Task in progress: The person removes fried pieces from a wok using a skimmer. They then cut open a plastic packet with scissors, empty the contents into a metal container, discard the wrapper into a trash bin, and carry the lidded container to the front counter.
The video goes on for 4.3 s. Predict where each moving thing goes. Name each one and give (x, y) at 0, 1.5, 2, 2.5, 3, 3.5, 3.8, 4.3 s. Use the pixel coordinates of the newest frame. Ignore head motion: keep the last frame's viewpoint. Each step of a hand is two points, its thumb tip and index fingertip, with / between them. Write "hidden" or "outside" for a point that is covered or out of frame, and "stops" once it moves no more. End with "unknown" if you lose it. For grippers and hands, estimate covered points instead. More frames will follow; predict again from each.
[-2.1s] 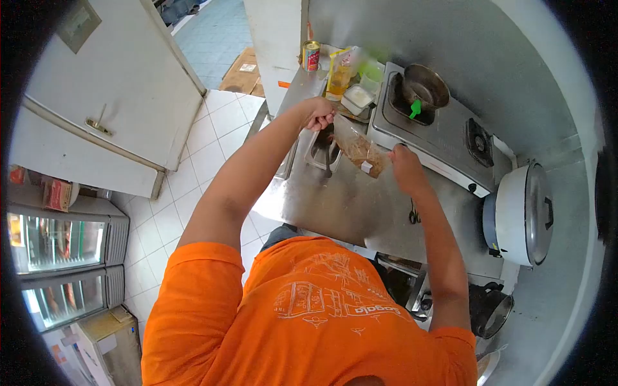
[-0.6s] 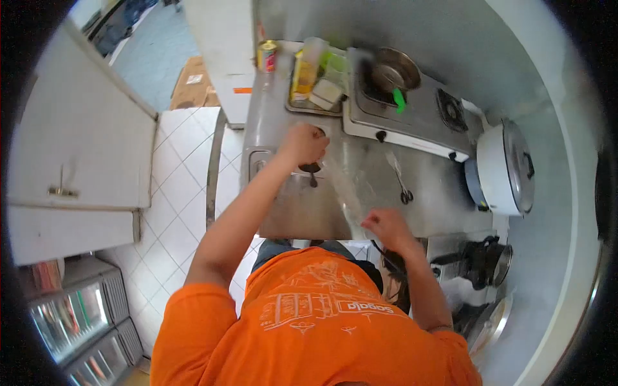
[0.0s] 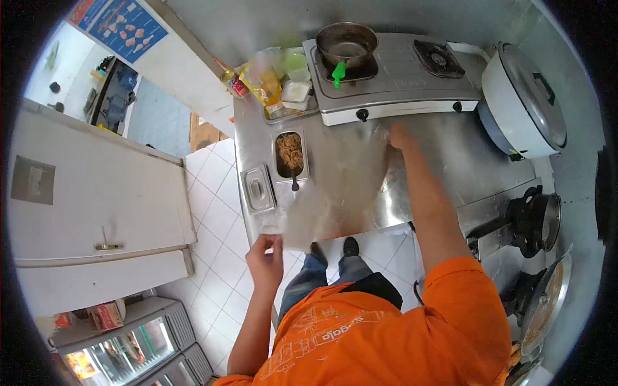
clear plastic food packet: (295, 224) (147, 176) (141, 140) (144, 116) (119, 121) (94, 149) (97, 143) hidden
left hand: (278, 239)/(278, 241) (130, 181)/(131, 181) (130, 137)/(129, 142) (127, 116)/(127, 115) (109, 120)/(109, 120) (92, 144)/(90, 147) (110, 142)/(108, 150) (132, 96)/(135, 96)
right hand: (392, 133)/(396, 131) (132, 176)/(133, 174) (126, 135)/(130, 126) (179, 100)/(183, 95) (176, 88)/(178, 87) (163, 72)/(163, 73) (145, 94)/(145, 95) (147, 104)/(149, 106)

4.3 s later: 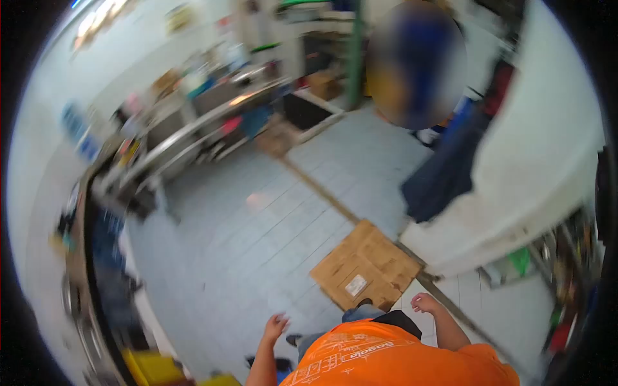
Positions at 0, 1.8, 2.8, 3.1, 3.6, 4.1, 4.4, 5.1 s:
rectangular steel food container: (548, 226) (548, 226) (548, 229) (549, 229) (550, 229) (549, 230) (549, 230) (560, 240)
steel container lid: (545, 254) (545, 254) (545, 254) (545, 254) (545, 254) (545, 254) (545, 255) (543, 274)
left hand: (287, 319)/(285, 315) (556, 258)/(555, 260) (551, 237)/(551, 239) (552, 236)/(551, 237) (552, 235)/(551, 235) (553, 236)/(551, 236) (553, 235)/(550, 235) (564, 245)/(563, 242)
right hand: (412, 303)/(413, 303) (512, 347)/(510, 350) (555, 228)/(554, 228) (558, 225)/(557, 225) (594, 216)/(593, 214) unknown

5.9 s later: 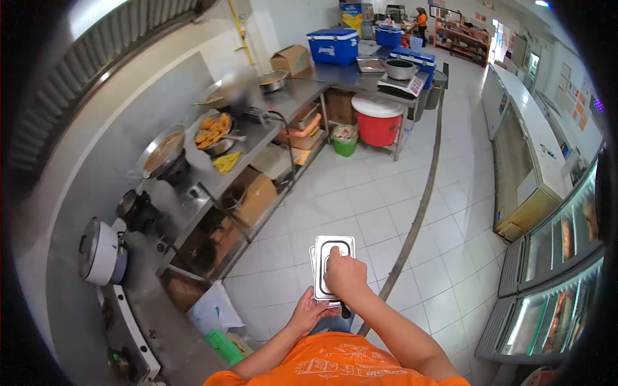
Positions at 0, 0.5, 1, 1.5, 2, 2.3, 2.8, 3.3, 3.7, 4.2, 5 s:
rectangular steel food container: (326, 275) (415, 151) (457, 102) (463, 76) (467, 61) (464, 56) (456, 46) (451, 40) (445, 35) (439, 30) (426, 24)
steel container lid: (334, 265) (407, 180) (445, 129) (458, 99) (462, 78) (458, 71) (453, 58) (447, 51) (443, 45) (435, 38) (424, 32)
left hand: (328, 302)/(326, 289) (411, 166)/(410, 159) (455, 107)/(453, 106) (462, 78)/(460, 79) (466, 63)/(465, 62) (463, 57)/(462, 57) (456, 47)/(455, 47) (452, 41)/(451, 41) (446, 36)/(445, 36) (439, 30)/(438, 30) (427, 25)/(426, 25)
right hand: (334, 268)/(338, 258) (458, 153)/(463, 152) (479, 111)/(480, 113) (482, 114)/(484, 118) (492, 122)/(493, 126) (488, 92)/(488, 95) (480, 83)/(481, 85) (474, 75)/(474, 76) (464, 60)/(465, 61) (460, 56)/(461, 57) (448, 48)/(449, 49)

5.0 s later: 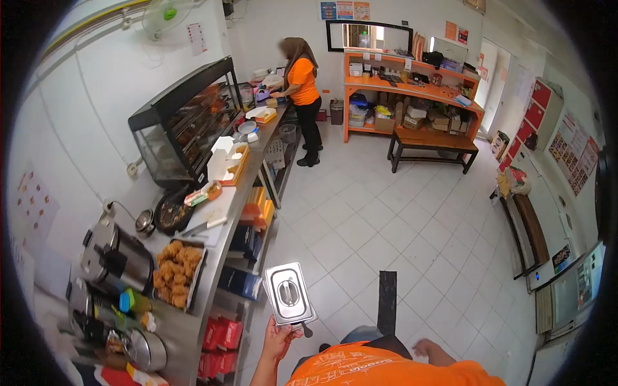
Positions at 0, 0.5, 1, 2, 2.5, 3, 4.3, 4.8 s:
rectangular steel food container: (289, 296) (277, 179) (266, 136) (267, 112) (264, 115) (261, 113) hidden hidden
steel container lid: (288, 292) (276, 177) (266, 134) (267, 111) (264, 114) (260, 112) hidden hidden
open takeaway box of noodles: (265, 115) (265, 115) (265, 115) (265, 115) (265, 115) (269, 102) (275, 68) hidden
left hand: (290, 325)/(284, 316) (277, 195)/(273, 191) (265, 145)/(263, 144) (271, 113)/(270, 114) (270, 114)/(267, 117) (267, 113)/(264, 116) (317, 112)/(304, 120) (334, 309)/(335, 319)
right hand: (415, 354)/(414, 352) (377, 250)/(379, 253) (271, 131)/(277, 133) (270, 110)/(274, 109) (269, 107)/(270, 107) (279, 105)/(279, 105) (310, 155)/(312, 159) (283, 247)/(283, 249)

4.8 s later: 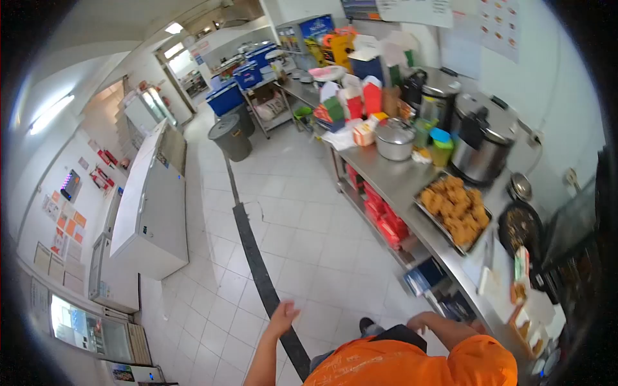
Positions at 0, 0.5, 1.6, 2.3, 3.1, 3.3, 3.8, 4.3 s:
left hand: (299, 311)/(295, 304) (249, 297)/(253, 304) (193, 189)/(195, 192) (181, 154)/(182, 155) (183, 119)/(184, 120) (187, 110)/(188, 111) (189, 113)/(189, 114) (198, 90)/(199, 90)
right hand: (408, 333)/(409, 332) (322, 231)/(325, 232) (224, 142)/(226, 143) (218, 132)/(219, 133) (197, 99)/(197, 99) (205, 87)/(206, 87) (234, 81)/(236, 82) (235, 82)/(234, 84)

